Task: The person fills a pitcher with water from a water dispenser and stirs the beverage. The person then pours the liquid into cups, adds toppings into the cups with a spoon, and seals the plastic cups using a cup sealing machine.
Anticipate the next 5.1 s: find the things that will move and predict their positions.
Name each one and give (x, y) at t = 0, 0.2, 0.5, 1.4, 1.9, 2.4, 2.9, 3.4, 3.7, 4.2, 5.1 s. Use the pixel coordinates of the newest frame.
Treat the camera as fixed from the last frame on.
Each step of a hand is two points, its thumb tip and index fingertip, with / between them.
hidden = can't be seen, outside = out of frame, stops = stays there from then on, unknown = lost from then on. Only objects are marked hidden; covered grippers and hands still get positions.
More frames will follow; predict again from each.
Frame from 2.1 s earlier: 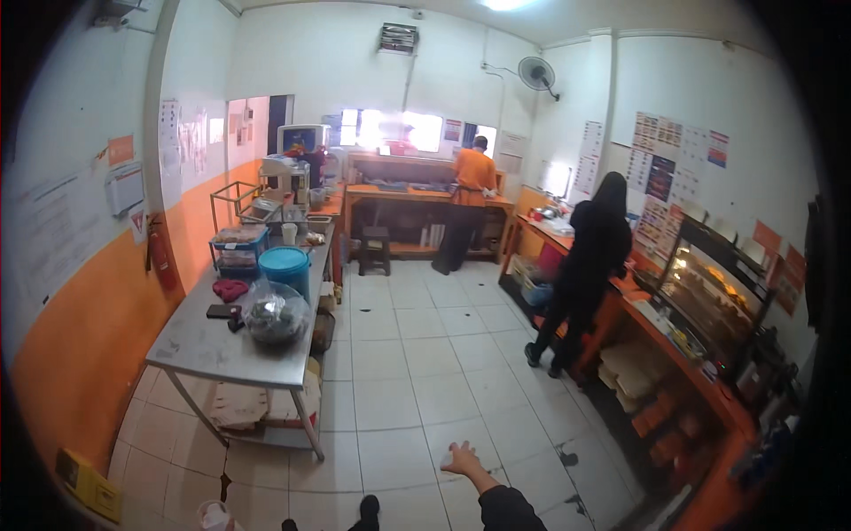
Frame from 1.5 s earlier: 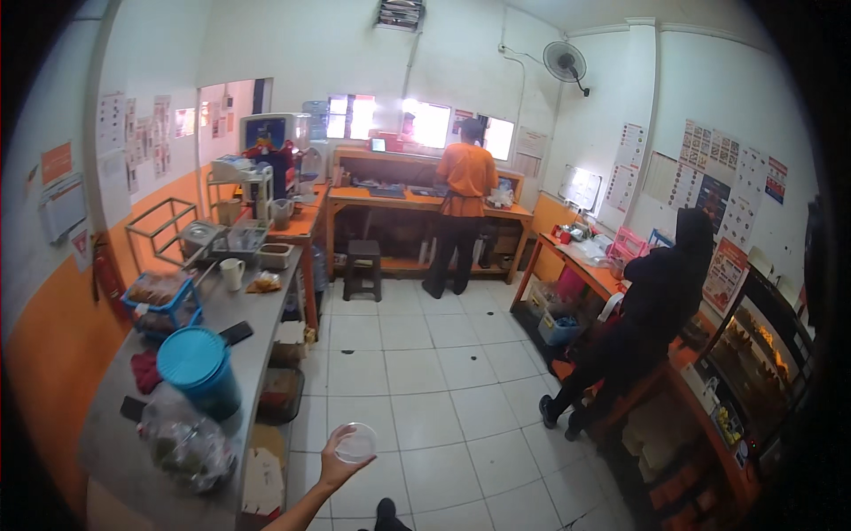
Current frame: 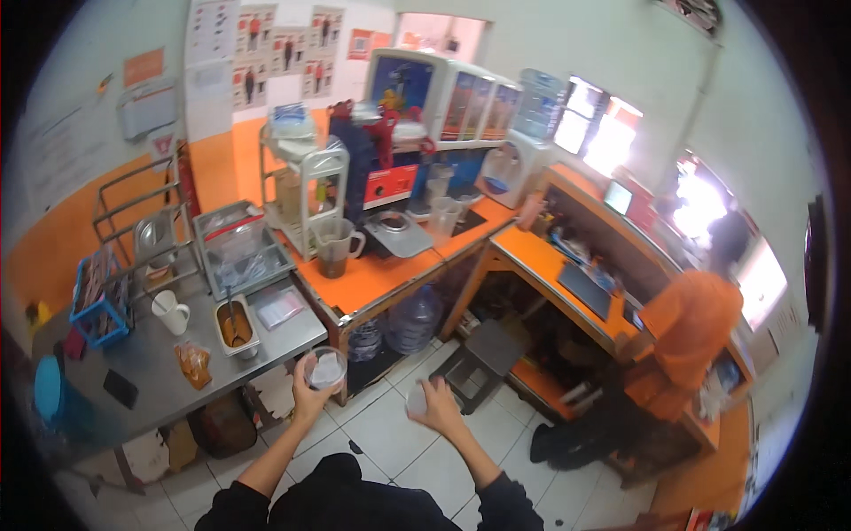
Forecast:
clear plastic cup with ice: (324, 369) (317, 312) (323, 284) (325, 278) (325, 278) (325, 278) (325, 278) (325, 278) (325, 278) hidden hidden
clear plastic cup with ice: (419, 401) (377, 303) (359, 278) (359, 278) (359, 278) (359, 278) (359, 278) (359, 278) (359, 278) hidden hidden
translucent plastic pitcher of tea: (332, 247) (332, 247) (332, 247) (332, 247) (332, 247) (332, 247) (333, 248) (343, 217) (413, 193) (526, 198) (506, 190)
long metal stirring spoon: hidden hidden hidden (337, 231) (337, 235) (349, 235) (348, 243) (365, 206) (433, 179) (542, 191) (521, 185)
left hand: (341, 382)/(314, 355) (333, 321)/(306, 302) (335, 291)/(311, 279) (349, 294)/(336, 280) (326, 272)/(314, 260) (324, 272)/(311, 262) (329, 277)/(314, 268) (324, 269)/(313, 259) (320, 242)/(310, 236) (443, 207)/(430, 200) (510, 165)/(515, 156)
right hand: (411, 410)/(421, 381) (374, 314)/(378, 277) (355, 287)/(362, 254) (341, 222)/(338, 224) (343, 226)/(340, 230) (353, 230)/(352, 229) (351, 236)/(350, 240) (365, 203)/(361, 203) (433, 175)/(427, 176) (543, 187)/(539, 188) (517, 184)/(516, 187)

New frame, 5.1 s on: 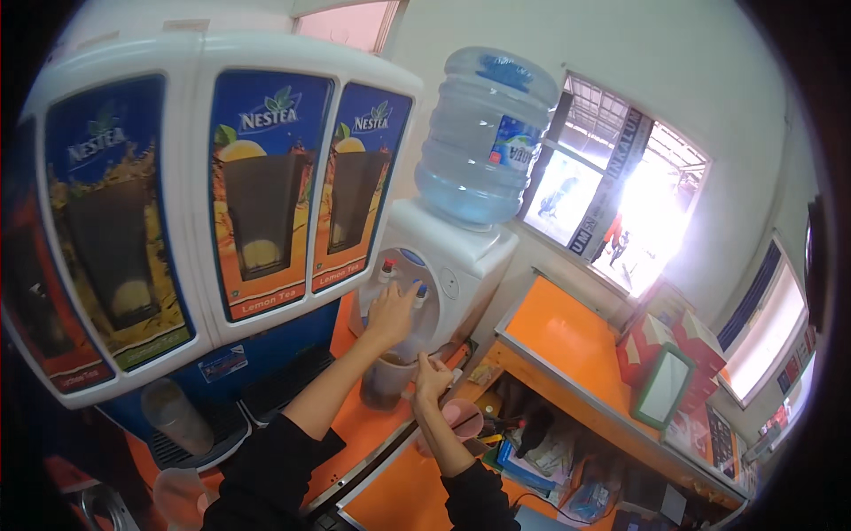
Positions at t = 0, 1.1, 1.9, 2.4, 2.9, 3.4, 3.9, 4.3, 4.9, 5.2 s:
translucent plastic pitcher of tea: (390, 374) (393, 345) (415, 350) (395, 344) stops
long metal stirring spoon: (432, 356) (441, 318) (454, 318) (445, 319) stops
right hand: (421, 352)/(419, 358) (433, 318)/(433, 323) (439, 315)/(436, 321) (433, 317)/(431, 324) stops

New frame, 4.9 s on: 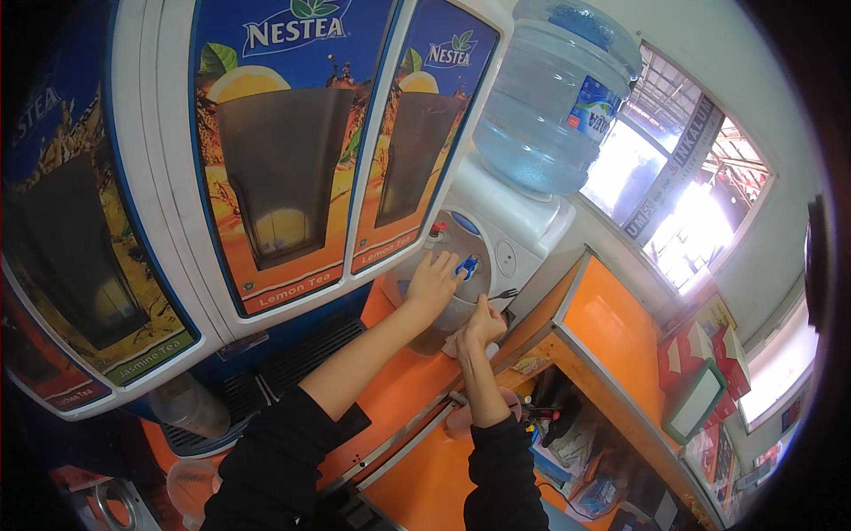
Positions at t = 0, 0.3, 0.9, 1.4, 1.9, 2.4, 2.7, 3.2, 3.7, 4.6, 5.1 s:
long metal stirring spoon: (499, 296) (495, 296) (497, 295) (495, 296) (492, 295) (481, 292) (493, 294) stops
left hand: (448, 284)/(461, 268) (447, 283)/(461, 268) (447, 282)/(463, 267) (445, 284)/(460, 268) (445, 282)/(458, 269) (437, 278)/(451, 265) (444, 280)/(457, 268) (440, 284)/(460, 269) (440, 284)/(460, 269) (447, 277)/(463, 265) (445, 272)/(469, 251)

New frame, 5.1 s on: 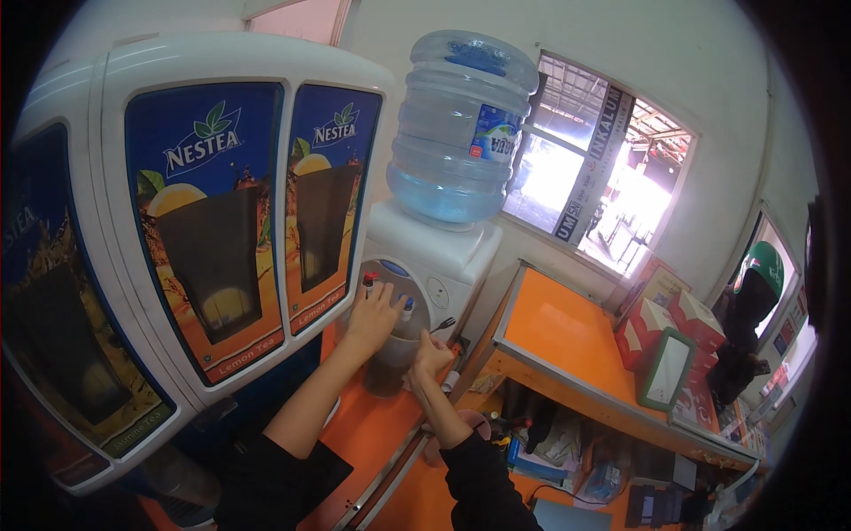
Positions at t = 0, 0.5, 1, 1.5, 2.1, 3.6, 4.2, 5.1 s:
left hand: (387, 315)/(405, 292) (379, 330)/(402, 307) (381, 328)/(403, 308) (380, 330)/(404, 307) (380, 333)/(403, 307) (397, 305)/(403, 296) (388, 333)/(388, 328) (385, 334)/(387, 326)

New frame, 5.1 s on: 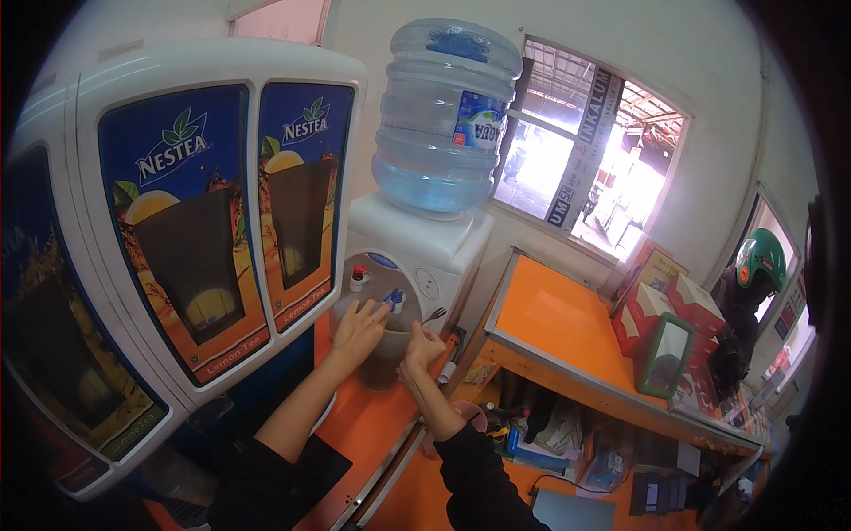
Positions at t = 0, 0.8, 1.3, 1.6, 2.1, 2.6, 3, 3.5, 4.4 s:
translucent plastic pitcher of tea: (383, 354) (385, 355) (387, 363) (386, 387) outside hidden hidden hidden hidden
long metal stirring spoon: (429, 319) (424, 322) (424, 334) (420, 364) (454, 520) hidden hidden hidden hidden
left hand: (376, 328)/(378, 320) (371, 327)/(394, 294) (384, 305)/(394, 280) (364, 334)/(366, 302) (363, 521)/(351, 497) unknown
right hand: (415, 322)/(417, 328) (412, 324)/(415, 326) (410, 335)/(414, 337) (410, 363)/(414, 366) (455, 510)/(453, 515) unknown

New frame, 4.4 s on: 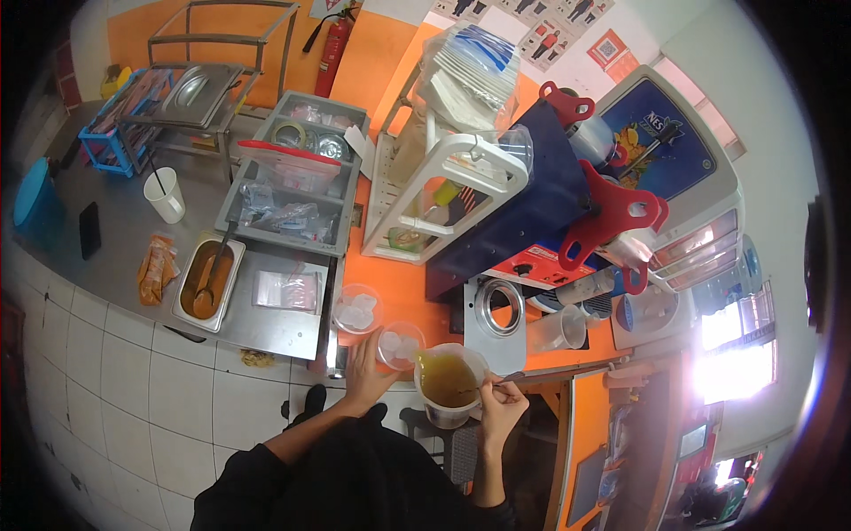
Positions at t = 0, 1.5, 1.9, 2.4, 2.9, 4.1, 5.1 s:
translucent plastic pitcher of tea: (449, 384) (447, 387) (446, 386) (446, 386) (445, 386) (455, 394) (411, 272)
long metal stirring spoon: (487, 385) (484, 389) (482, 388) (481, 388) (479, 388) (498, 393) (439, 273)
left hand: (403, 368)/(380, 330) (402, 372)/(378, 337) (403, 372)/(378, 336) (405, 372)/(382, 333) (404, 371)/(381, 333) (347, 379)/(340, 347) (331, 327)/(342, 280)
right hand: (485, 379)/(485, 378) (483, 382)/(483, 384) (481, 385)/(483, 385) (479, 386)/(482, 387) (478, 385)/(481, 388) (498, 385)/(498, 383) (441, 267)/(443, 270)

